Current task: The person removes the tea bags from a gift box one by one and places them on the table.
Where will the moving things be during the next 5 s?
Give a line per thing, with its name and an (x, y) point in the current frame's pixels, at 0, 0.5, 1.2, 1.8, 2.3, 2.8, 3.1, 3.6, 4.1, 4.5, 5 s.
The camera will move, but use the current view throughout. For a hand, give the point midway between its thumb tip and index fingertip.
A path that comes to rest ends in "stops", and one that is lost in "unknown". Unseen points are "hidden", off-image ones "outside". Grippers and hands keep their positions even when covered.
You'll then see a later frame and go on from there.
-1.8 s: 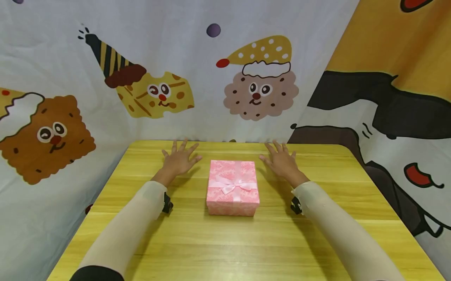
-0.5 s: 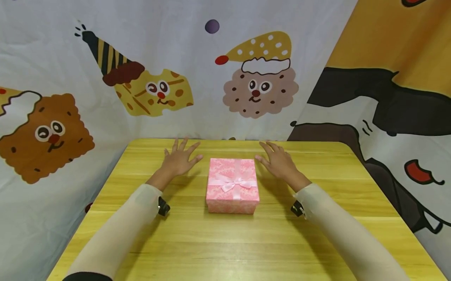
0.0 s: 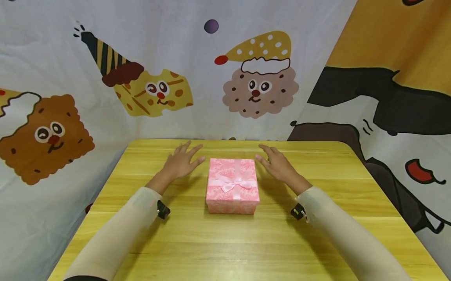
left hand: (204, 151) (207, 154) (213, 159) (217, 162) (218, 164) (217, 163) (217, 163) (217, 163) (217, 163) (217, 162) (217, 159)
right hand: (259, 150) (255, 152) (251, 158) (247, 163) (248, 166) (249, 165) (249, 165) (249, 166) (249, 166) (249, 165) (250, 162)

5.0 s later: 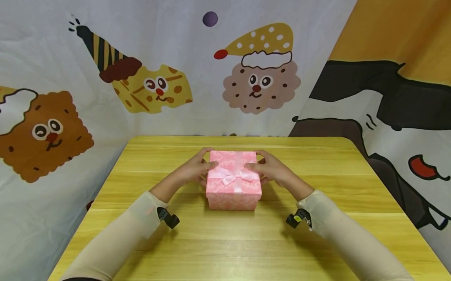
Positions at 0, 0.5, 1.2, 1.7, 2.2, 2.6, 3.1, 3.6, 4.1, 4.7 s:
pink gift box lid with bow: (233, 173) (234, 169) (231, 167) (221, 165) (206, 165) (197, 165) (184, 165) (172, 167) (161, 169) (156, 174)
left hand: (217, 155) (217, 151) (214, 149) (203, 148) (188, 148) (179, 147) (166, 147) (154, 149) (144, 153) (140, 161)
right hand: (250, 158) (252, 154) (250, 152) (241, 152) (226, 153) (218, 153) (207, 152) (197, 153) (187, 156) (179, 164)

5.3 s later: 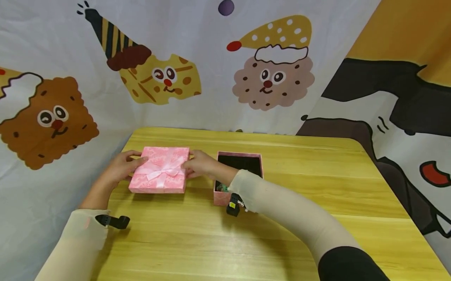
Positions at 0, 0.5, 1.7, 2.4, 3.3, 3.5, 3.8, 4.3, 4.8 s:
pink gift box lid with bow: (161, 169) (162, 170) (163, 174) (163, 175) (165, 178) stops
left hand: (146, 156) (147, 158) (147, 161) (142, 157) (144, 159) (144, 159) (143, 158) (144, 151) (155, 142)
right hand: (183, 160) (183, 162) (180, 167) (178, 164) (180, 161) (180, 160) (181, 159) (183, 154) (187, 146)

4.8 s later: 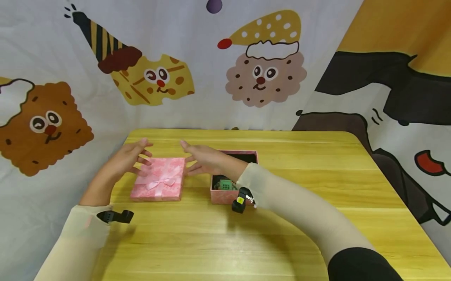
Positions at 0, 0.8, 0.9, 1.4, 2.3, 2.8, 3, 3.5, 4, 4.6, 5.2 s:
left hand: (151, 142) (178, 135) (183, 135) (198, 136) (219, 155) stops
right hand: (182, 146) (219, 135) (225, 133) (246, 135) (255, 147) (248, 150) (239, 153) (225, 167) (225, 178) (225, 178) (223, 182)

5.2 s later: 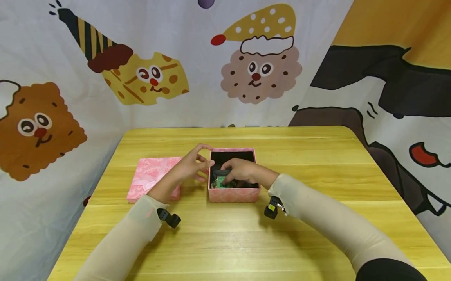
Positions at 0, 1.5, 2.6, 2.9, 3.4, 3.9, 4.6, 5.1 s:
green and black tea bag: (221, 180) (248, 156) (276, 149) (276, 152) stops
right hand: (221, 180) (249, 146) (281, 141) (282, 144) (282, 146) (285, 147) (289, 147) (284, 145)

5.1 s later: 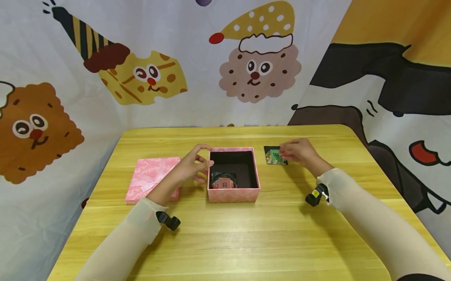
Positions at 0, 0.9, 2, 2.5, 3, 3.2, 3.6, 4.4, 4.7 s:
right hand: (283, 144) (264, 139) (236, 147) (224, 157) (221, 162) (221, 162) (222, 166) (224, 171) (223, 169)

